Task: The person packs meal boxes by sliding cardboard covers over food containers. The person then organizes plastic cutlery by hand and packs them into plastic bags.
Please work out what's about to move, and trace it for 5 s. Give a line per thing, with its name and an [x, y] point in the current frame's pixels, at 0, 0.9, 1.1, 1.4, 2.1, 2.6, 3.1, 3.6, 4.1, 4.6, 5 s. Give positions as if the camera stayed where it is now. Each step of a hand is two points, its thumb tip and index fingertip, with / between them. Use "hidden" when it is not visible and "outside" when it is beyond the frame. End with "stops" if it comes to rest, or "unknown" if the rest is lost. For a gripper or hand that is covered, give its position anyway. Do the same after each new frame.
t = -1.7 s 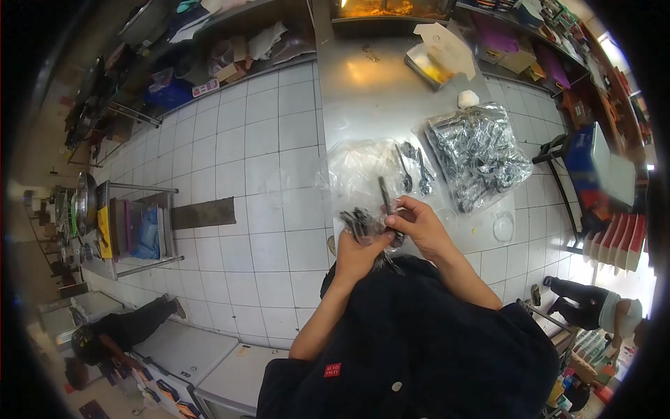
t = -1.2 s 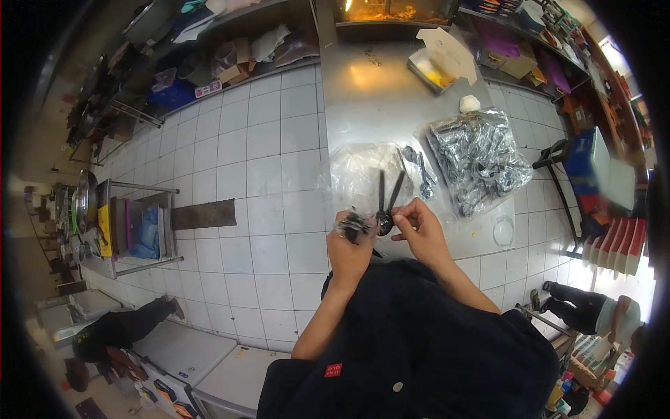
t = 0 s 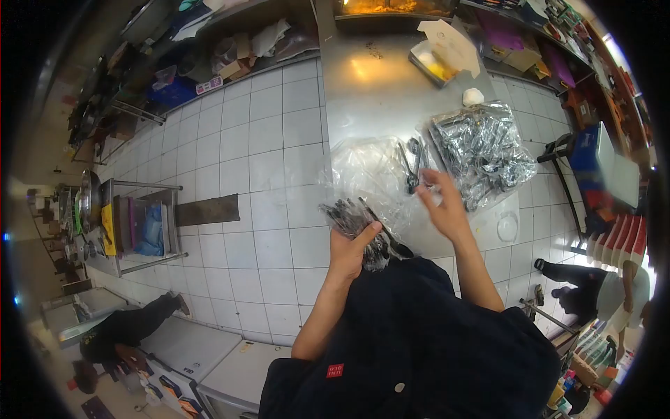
bundle of wrapped black spoons: [361, 230] [358, 229] [355, 230] [357, 228] [357, 230] [358, 228] [353, 228] [350, 232] [341, 227] [347, 228] [349, 229]
bundle of wrapped black spoons: hidden [397, 222] [399, 221] [399, 218] [409, 214] [405, 213] [405, 214] [401, 224] [416, 212] [410, 221] [399, 227]
left hand: [376, 224]/[367, 209] [372, 220]/[370, 214] [359, 215]/[363, 207] [368, 220]/[373, 214] [364, 220]/[366, 214] [376, 224]/[375, 215] [369, 223]/[366, 216] [367, 227]/[364, 218] [359, 221]/[350, 214] [362, 221]/[364, 211] [372, 228]/[369, 219]
right hand: [417, 191]/[421, 171] [379, 217]/[377, 212] [383, 216]/[381, 212] [377, 220]/[378, 208] [397, 195]/[400, 195] [393, 197]/[388, 199] [399, 189]/[395, 191] [385, 207]/[383, 208] [409, 186]/[399, 192] [395, 199]/[390, 192] [377, 219]/[379, 216]

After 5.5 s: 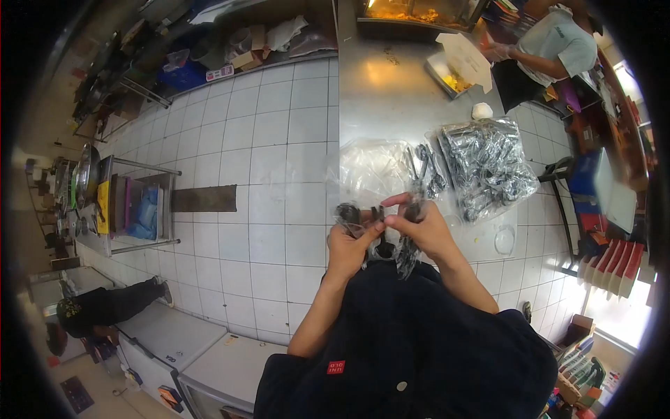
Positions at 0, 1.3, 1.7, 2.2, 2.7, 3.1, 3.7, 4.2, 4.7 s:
clear plastic bag: [375, 173] [375, 173] [375, 173] [374, 178] [376, 162] [321, 130] [219, 260] [247, 273] [250, 258]
bundle of wrapped black spoons: [355, 222] [345, 217] [358, 208] [338, 189] [383, 206] [301, 178] [280, 334] [205, 289] [220, 304]
bundle of wrapped black spoons: [410, 225] [391, 228] [455, 168] [418, 165] [428, 164] [455, 162] [287, 257] [303, 269] [287, 286]
left hand: [382, 221]/[378, 217] [364, 214]/[359, 214] [386, 211]/[364, 205] [349, 195]/[345, 186] [393, 211]/[382, 201] [302, 182]/[296, 168] [274, 319]/[285, 307] [220, 286]/[224, 279] [231, 286]/[232, 271]
right hand: [389, 217]/[388, 206] [372, 244]/[377, 227] [442, 158]/[446, 161] [412, 169]/[425, 161] [415, 157]/[428, 151] [443, 162]/[439, 128] [271, 265]/[255, 258] [326, 275]/[299, 272] [355, 280]/[286, 266]

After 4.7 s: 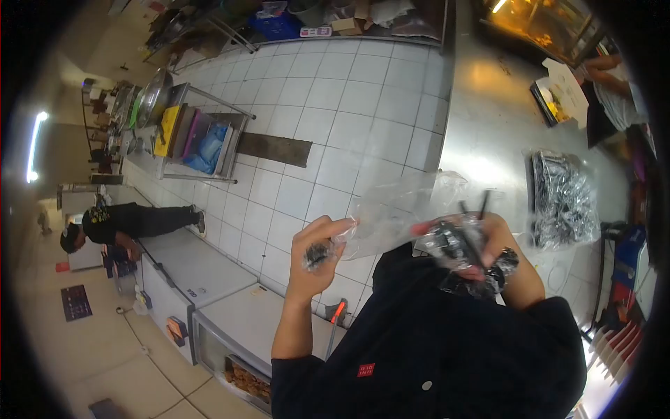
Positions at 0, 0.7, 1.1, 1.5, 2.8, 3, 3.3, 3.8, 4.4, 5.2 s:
clear plastic bag: [396, 212] [406, 206] [487, 186] [493, 167] [484, 178] stops
bundle of wrapped black spoons: [318, 255] [427, 291] [451, 257] [448, 199] [457, 210] [436, 188] [442, 178] [467, 188] [448, 183] [509, 188]
bundle of wrapped black spoons: [464, 249] [403, 203] [487, 165] [488, 159] [484, 172] stops
left hand: [339, 238]/[346, 221] [437, 276]/[461, 259] [443, 257]/[463, 248] [438, 204]/[448, 192] [474, 216]/[465, 215] [446, 184]/[457, 191] [444, 179]/[449, 181] [472, 205]/[470, 183] [467, 193]/[470, 185] [525, 216]/[521, 199]
right hand: [494, 262]/[414, 232] [396, 196]/[400, 172] [509, 145]/[498, 140] [516, 146]/[500, 141] [485, 203]/[477, 193] [503, 191]/[493, 179] [510, 188]/[506, 182] [488, 195]/[496, 186] [495, 182]/[500, 181] [550, 200]/[554, 199]

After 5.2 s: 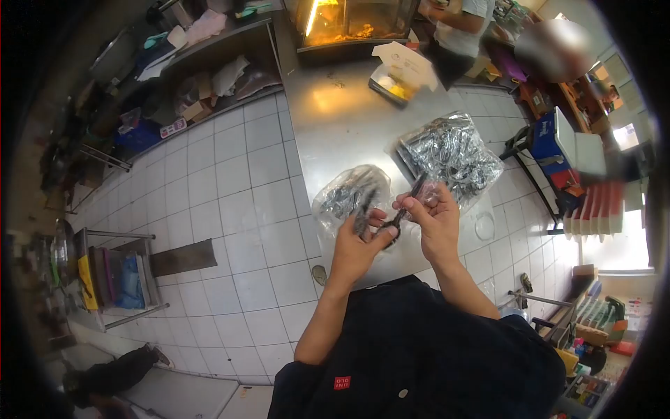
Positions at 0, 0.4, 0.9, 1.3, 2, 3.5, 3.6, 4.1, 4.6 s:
bundle of wrapped black spoons: [363, 214] [432, 204] [470, 210] [469, 241] [443, 244] [417, 216] [418, 205] [345, 214] hidden
left hand: [393, 229]/[383, 214] [450, 202]/[437, 201] [478, 208]/[467, 200] [486, 245]/[478, 247] [461, 237]/[455, 249] [421, 214]/[403, 207] [418, 221]/[399, 202] [316, 245]/[313, 242] [336, 260]/[319, 256]
right hand: [407, 201]/[413, 196] [457, 177]/[450, 166] [475, 191]/[474, 189] [472, 185]/[468, 185] [466, 179]/[448, 145] [442, 244]/[418, 190] [412, 234]/[392, 205] [360, 224]/[350, 218] [458, 185]/[451, 180]

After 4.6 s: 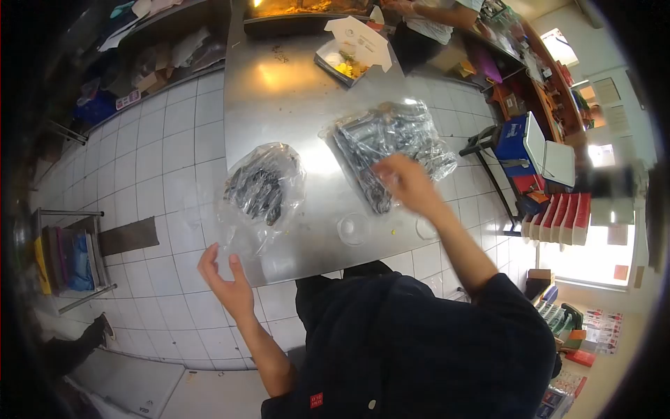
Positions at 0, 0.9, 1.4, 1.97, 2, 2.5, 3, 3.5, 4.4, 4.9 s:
bundle of wrapped black spoons: hidden hidden hidden hidden hidden [408, 182] [434, 141] [455, 158] [363, 239] [361, 244]
left hand: [231, 256]/[214, 249] [397, 183]/[385, 170] [383, 175]/[368, 173] [377, 179]/[365, 177] [377, 181]/[364, 180] [397, 196]/[391, 196] [399, 194]/[381, 195] [468, 172]/[446, 154] [393, 237]/[368, 217] [373, 245]/[375, 244]
right hand: [386, 178]/[378, 171] [402, 169]/[381, 166] [417, 185]/[397, 186] [396, 211]/[375, 194] [394, 210]/[374, 194] [419, 200]/[395, 192] [431, 146]/[427, 131] [455, 165]/[445, 125] [378, 231]/[372, 206] [447, 161]/[435, 151]

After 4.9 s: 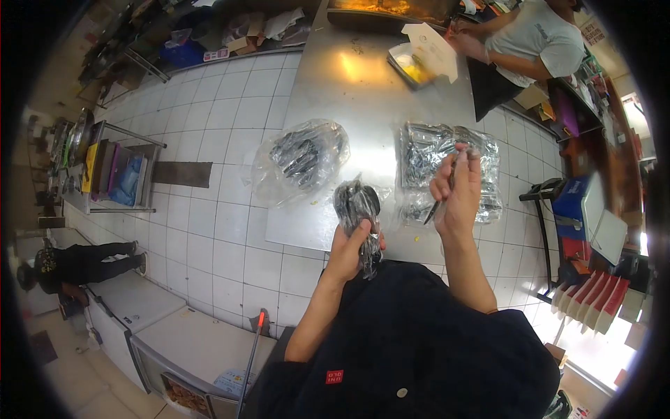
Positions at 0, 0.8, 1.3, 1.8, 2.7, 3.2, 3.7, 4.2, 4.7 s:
bundle of wrapped black spoons: [360, 218] [359, 215] [365, 216] [355, 216] [359, 222] [351, 228] [345, 214] [363, 221] [358, 220]
bundle of wrapped black spoons: [446, 186] [425, 197] [411, 206] [435, 209] [419, 207] [447, 188] [407, 208] stops
left hand: [370, 222]/[376, 224] [377, 213]/[375, 206] [397, 232]/[383, 218] [362, 215]/[369, 210] [385, 229]/[378, 225] [377, 230]/[369, 223] [363, 219]/[365, 214] [378, 228]/[375, 222] [376, 223]/[373, 219]
right hand: [462, 157]/[454, 147] [424, 184]/[430, 184] [383, 205]/[385, 205] [426, 178]/[417, 178] [394, 195]/[398, 197] [461, 153]/[452, 153] [392, 196]/[393, 193] [378, 206]/[382, 204] [381, 204]/[387, 197]

